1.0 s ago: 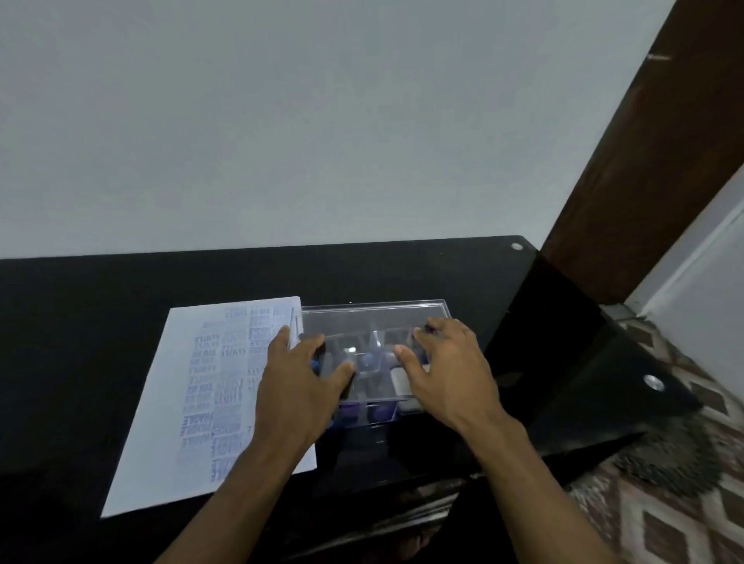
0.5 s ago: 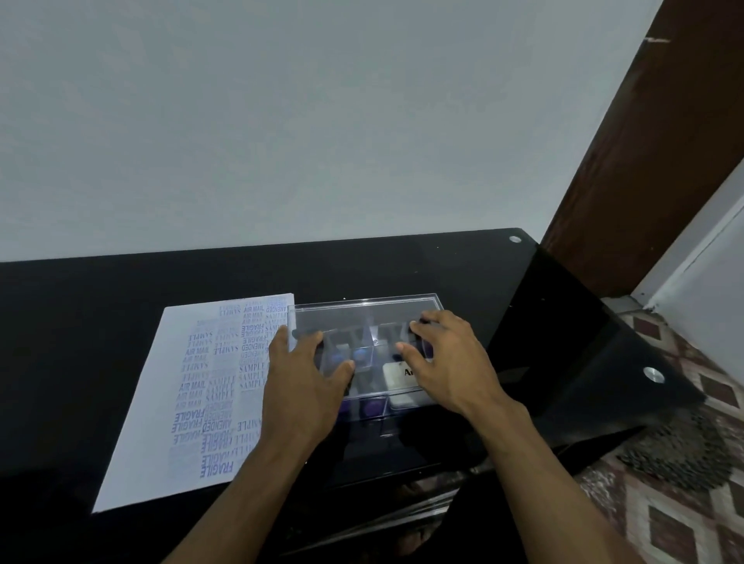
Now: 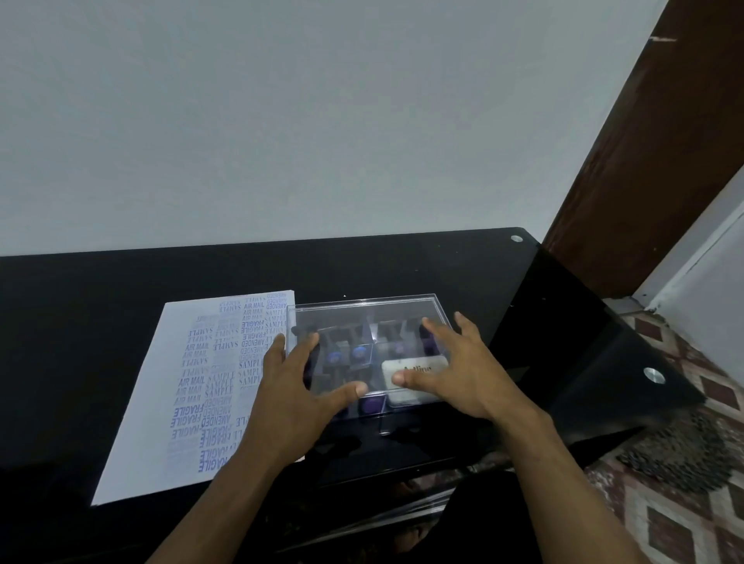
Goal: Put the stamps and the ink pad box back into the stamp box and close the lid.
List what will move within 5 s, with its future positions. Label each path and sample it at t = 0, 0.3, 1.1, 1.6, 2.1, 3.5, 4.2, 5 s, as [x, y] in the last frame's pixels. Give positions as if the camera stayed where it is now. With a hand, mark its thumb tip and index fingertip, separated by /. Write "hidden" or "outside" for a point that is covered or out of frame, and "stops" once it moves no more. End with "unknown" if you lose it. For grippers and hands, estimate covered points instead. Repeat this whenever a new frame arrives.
clear plastic stamp box: [371, 352] [370, 340] [355, 243] stops
stack of stamped white paper: [202, 388] [202, 388] [202, 388] [202, 388] [202, 388] [242, 368] [233, 365] [252, 300]
left hand: [367, 388]/[317, 328] [365, 384]/[318, 317] [351, 263]/[317, 231] [349, 257]/[317, 227] [287, 317]/[260, 279] [175, 410]/[135, 382] [136, 413]/[145, 379] [182, 318]/[174, 294]
right hand: [395, 378]/[424, 318] [402, 383]/[428, 309] [377, 260]/[396, 227] [373, 255]/[393, 224] [319, 296]/[352, 253] [208, 446]/[245, 398] [227, 396]/[257, 378] [263, 308]/[274, 293]

